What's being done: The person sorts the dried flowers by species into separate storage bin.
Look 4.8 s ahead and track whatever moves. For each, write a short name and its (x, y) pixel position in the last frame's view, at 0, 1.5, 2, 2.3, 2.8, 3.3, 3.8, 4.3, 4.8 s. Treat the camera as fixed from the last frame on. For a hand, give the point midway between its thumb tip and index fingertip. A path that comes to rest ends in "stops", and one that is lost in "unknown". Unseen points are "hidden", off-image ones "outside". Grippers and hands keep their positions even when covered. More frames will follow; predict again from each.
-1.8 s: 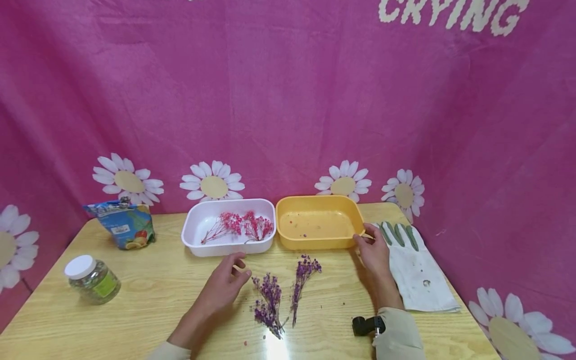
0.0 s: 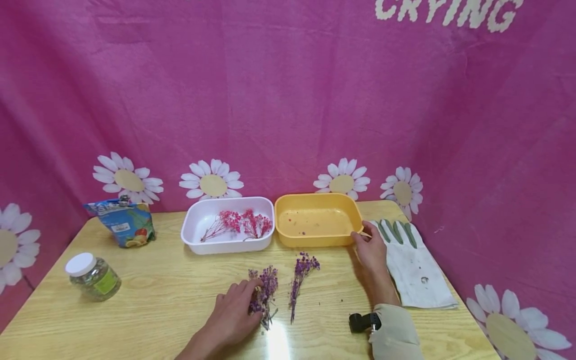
small purple dried flower sprig: (266, 280) (258, 293) (260, 284) (261, 286) (259, 271) (256, 267) (257, 265) (257, 264) (255, 261)
purple dried flower sprig: (264, 304) (274, 288) (277, 284) (278, 287) (279, 283) (280, 280) (280, 282) (279, 282) (276, 290)
long purple dried flower sprig: (301, 275) (301, 275) (301, 275) (301, 275) (301, 275) (301, 275) (301, 275) (301, 275) (292, 283)
left hand: (267, 291) (249, 303) (257, 290) (257, 292) (259, 278) (259, 276) (262, 273) stops

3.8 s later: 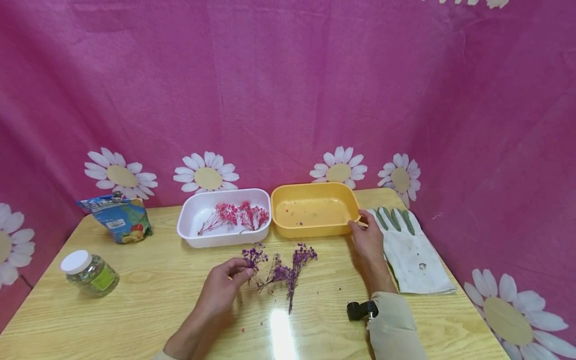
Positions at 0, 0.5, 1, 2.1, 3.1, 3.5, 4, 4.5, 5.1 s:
small purple dried flower sprig: (255, 257) (254, 256) (252, 253) (265, 252) (282, 222) (282, 210) (288, 216) stops
purple dried flower sprig: (278, 273) (278, 273) (274, 281) (268, 305) stops
long purple dried flower sprig: (299, 264) (299, 264) (290, 273) stops
left hand: (259, 264) (258, 265) (256, 262) (268, 258) (283, 222) (286, 212) (286, 203) (284, 212) (279, 232)

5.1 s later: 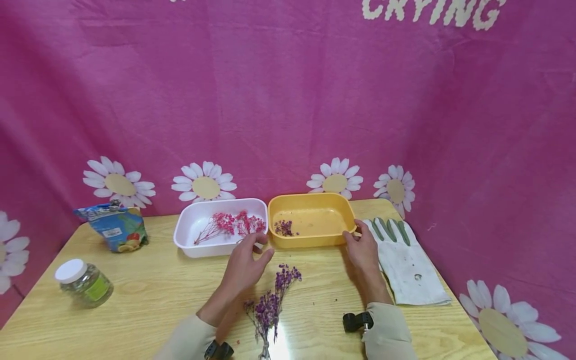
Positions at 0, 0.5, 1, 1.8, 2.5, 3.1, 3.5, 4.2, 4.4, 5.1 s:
purple dried flower sprig: (265, 314) (265, 314) (265, 314) (265, 313) (259, 301) (258, 300) (257, 287) (256, 281) (254, 276) (264, 266)
left hand: (275, 242) (269, 258) (267, 282) (268, 313) (258, 307) (248, 312) (250, 297) (253, 297) (257, 288) (266, 274)

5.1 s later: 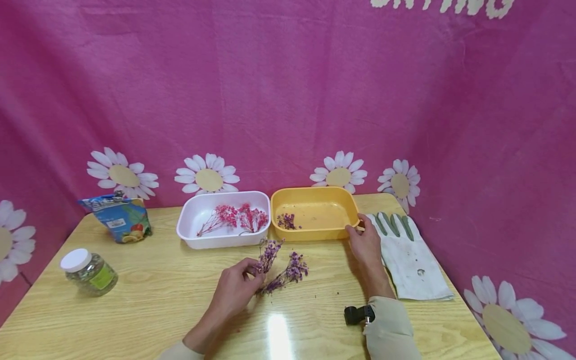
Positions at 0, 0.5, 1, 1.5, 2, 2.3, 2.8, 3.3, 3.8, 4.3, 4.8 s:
purple dried flower sprig: (266, 258) (271, 246) (273, 231) (277, 213) (281, 204) (284, 202) (288, 199) (300, 213) stops
left hand: (268, 267) (273, 251) (277, 242) (280, 227) (285, 215) (288, 211) (291, 207) (292, 210) (296, 222) (288, 239) (280, 256)

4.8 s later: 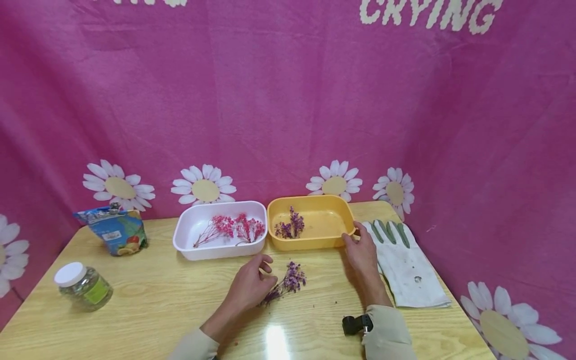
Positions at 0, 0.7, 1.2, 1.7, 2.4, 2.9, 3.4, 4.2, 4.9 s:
long purple dried flower sprig: (287, 283) (288, 282) (285, 278) (282, 264) (283, 243) (283, 234) (286, 224) (289, 208) (296, 215)
left hand: (277, 266) (275, 291) (276, 293) (279, 280) (282, 259) (283, 245) (287, 237) (288, 221) (290, 214)

